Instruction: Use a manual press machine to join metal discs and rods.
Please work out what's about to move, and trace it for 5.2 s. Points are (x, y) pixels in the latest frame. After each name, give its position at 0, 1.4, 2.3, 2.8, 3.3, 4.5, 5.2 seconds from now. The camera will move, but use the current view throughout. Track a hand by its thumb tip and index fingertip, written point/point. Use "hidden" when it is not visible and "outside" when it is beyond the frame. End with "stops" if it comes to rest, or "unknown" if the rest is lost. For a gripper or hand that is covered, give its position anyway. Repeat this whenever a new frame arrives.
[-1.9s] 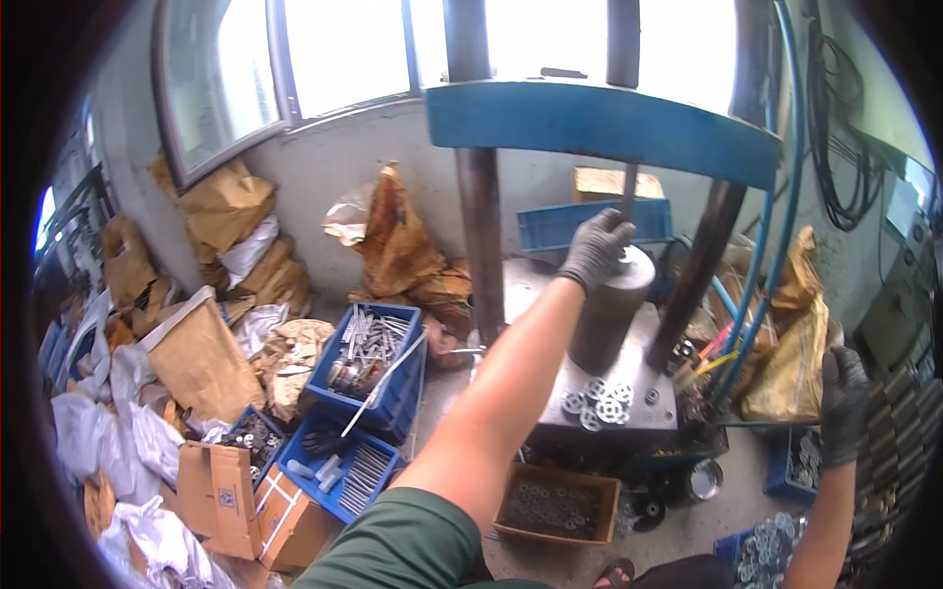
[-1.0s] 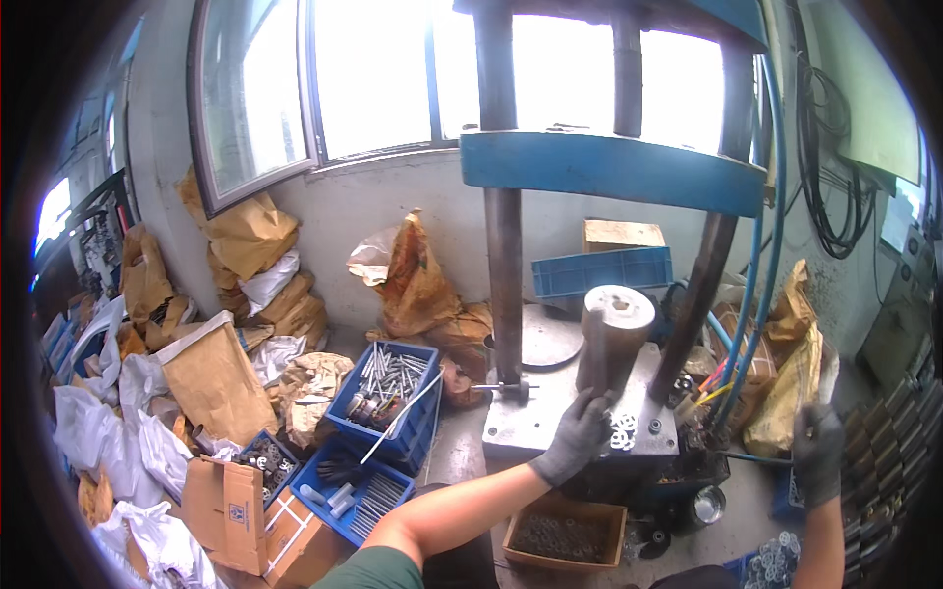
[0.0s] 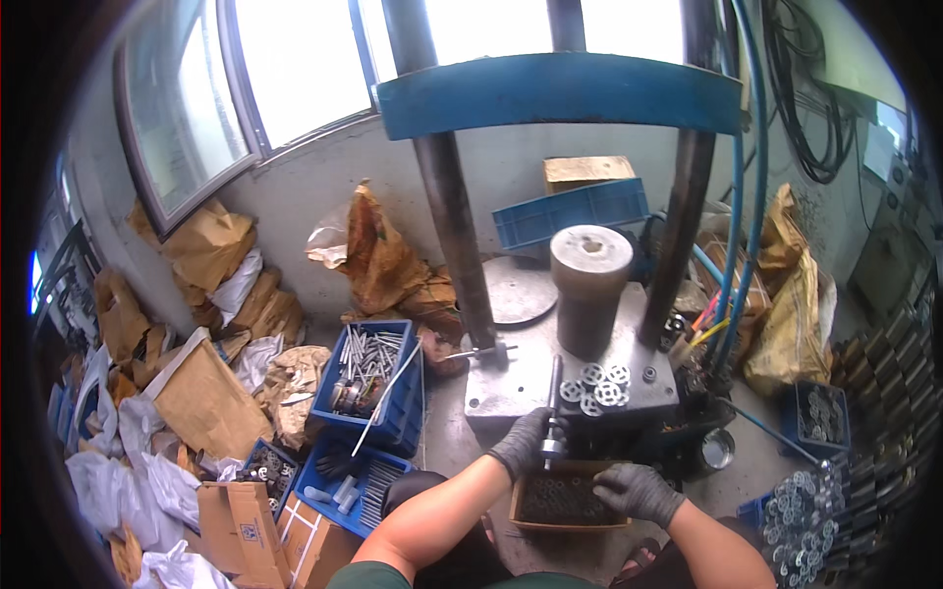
rod with pressed-on disc: (553, 445) (486, 342) (477, 340) stops
thin steel rod: hidden hidden hidden hidden hidden (368, 507) (349, 441)
left hand: (552, 410)/(559, 421) (468, 335)/(468, 335) (444, 362)/(459, 366) (384, 511)/(380, 514) (360, 500)/(359, 498) (369, 500)/(369, 499) (350, 452)/(353, 432)
right hand: (597, 493)/(597, 480) (598, 511)/(599, 499) (633, 511)/(633, 500) (696, 479)/(693, 479) (680, 481)/(678, 483) (585, 511)/(591, 504) (583, 506)/(581, 493)

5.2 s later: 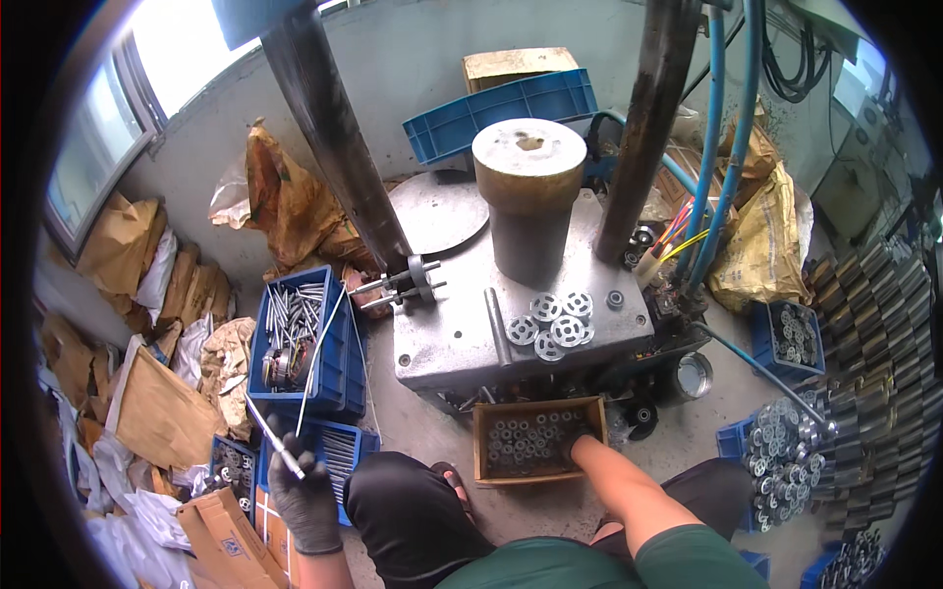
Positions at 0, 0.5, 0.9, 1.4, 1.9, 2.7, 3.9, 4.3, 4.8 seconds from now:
thin steel rod: (276, 439) (577, 381) (615, 392) (609, 389) (603, 368) hidden (642, 304) (638, 310) (655, 334)
small metal ring: hidden (613, 362) (636, 351) (625, 362) (601, 373) hidden hidden hidden hidden
slotted metal disc: hidden hidden hidden hidden hidden hidden (589, 310) (586, 306) (595, 329)
slotted metal disc: hidden hidden hidden hidden hidden hidden (552, 312) (554, 310) (570, 321)
left hand: (279, 454)/(279, 425) (583, 410)/(590, 385) (604, 436)/(603, 419) (601, 427)/(598, 414) (597, 413)/(597, 397) (575, 368)/(565, 344) (562, 353)/(551, 325) (560, 354)/(555, 325) (558, 353)/(560, 336)
right hand: (555, 445)/(550, 430) (612, 370)/(604, 361) (640, 366)/(635, 338) (638, 355)/(618, 346) (609, 370)/(591, 361) (603, 324)/(606, 319) (585, 343)/(592, 321) (576, 323)/(592, 315) (593, 343)/(611, 332)

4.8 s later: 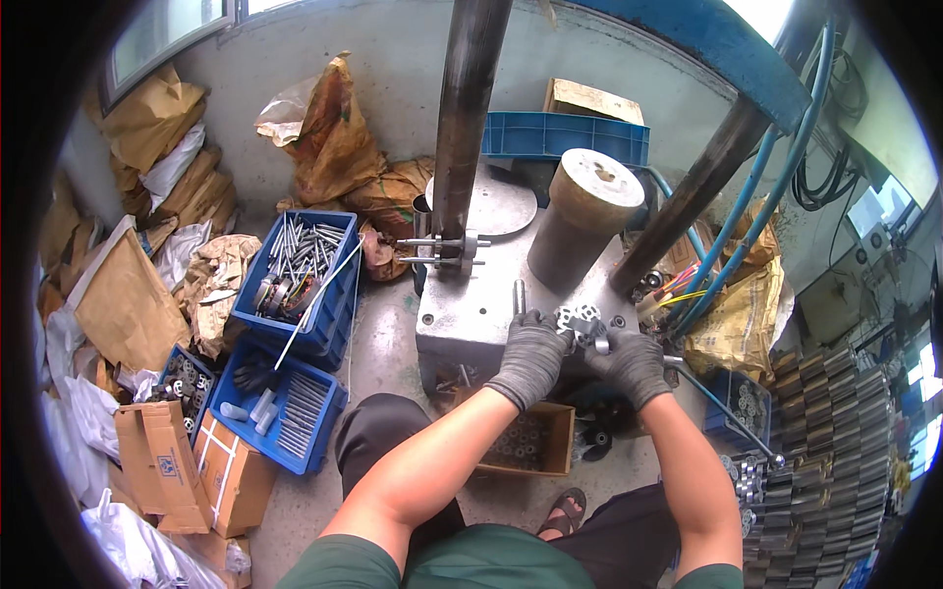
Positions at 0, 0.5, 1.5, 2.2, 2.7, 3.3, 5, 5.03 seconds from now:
thin steel rod: (645, 355) hidden hidden (600, 453) (593, 448) (569, 432) (524, 383) (523, 382)
small metal ring: hidden hidden hidden hidden (595, 437) hidden (522, 356) (521, 355)
slotted metal disc: (597, 339) (624, 427) (599, 471) (616, 429) (600, 408) (592, 406) (615, 169) (613, 168)
slotted metal disc: (581, 325) (622, 393) (565, 432) (465, 322) (469, 329) stops
slotted metal disc: (564, 340) (598, 415) (547, 461) (437, 306) (438, 323) stops
left hand: (558, 351)/(563, 338) (599, 382)/(596, 383) (559, 396)/(570, 435) (464, 329)/(468, 319) (546, 390)/(554, 373) (563, 429)/(566, 410) (536, 375)/(534, 371) (536, 375)/(533, 370)
right hand: (594, 349)/(608, 345) (635, 416)/(611, 415) (604, 472)/(574, 466) (632, 423)/(606, 439) (613, 431)/(605, 385) (588, 425)/(598, 386) (620, 172)/(632, 158) (611, 171)/(623, 157)

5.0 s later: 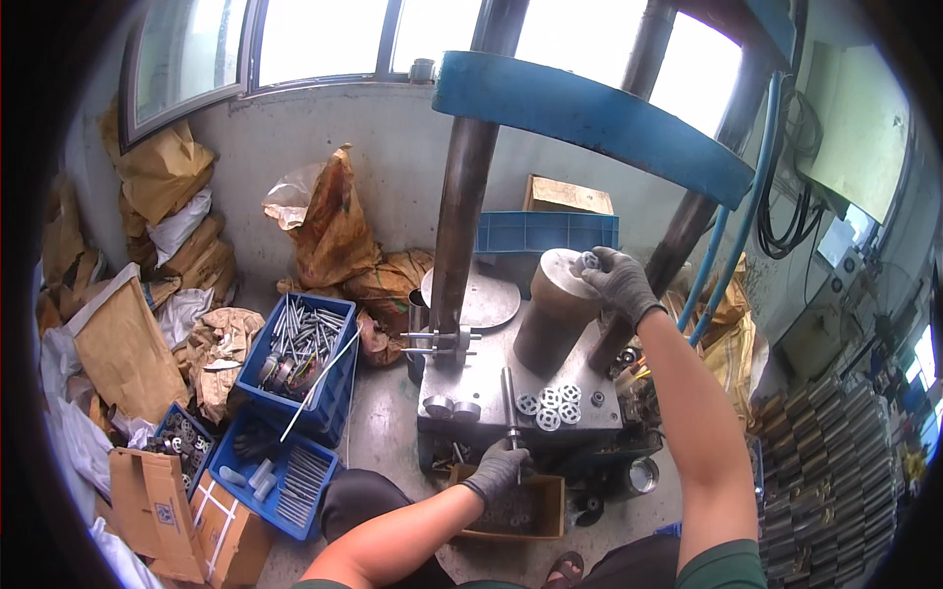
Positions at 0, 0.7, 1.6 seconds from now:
steel sleeve tube: (508, 396) (510, 395) (515, 236)
thin steel rod: (516, 456) (515, 456) (569, 298)
small metal ring: (513, 433) (513, 434) (562, 286)
left hand: (527, 449)/(524, 445) (521, 452)/(516, 437) (567, 287)/(559, 256)
right hand: (585, 267)/(595, 252) (640, 370)/(643, 348) (751, 381)/(770, 358)

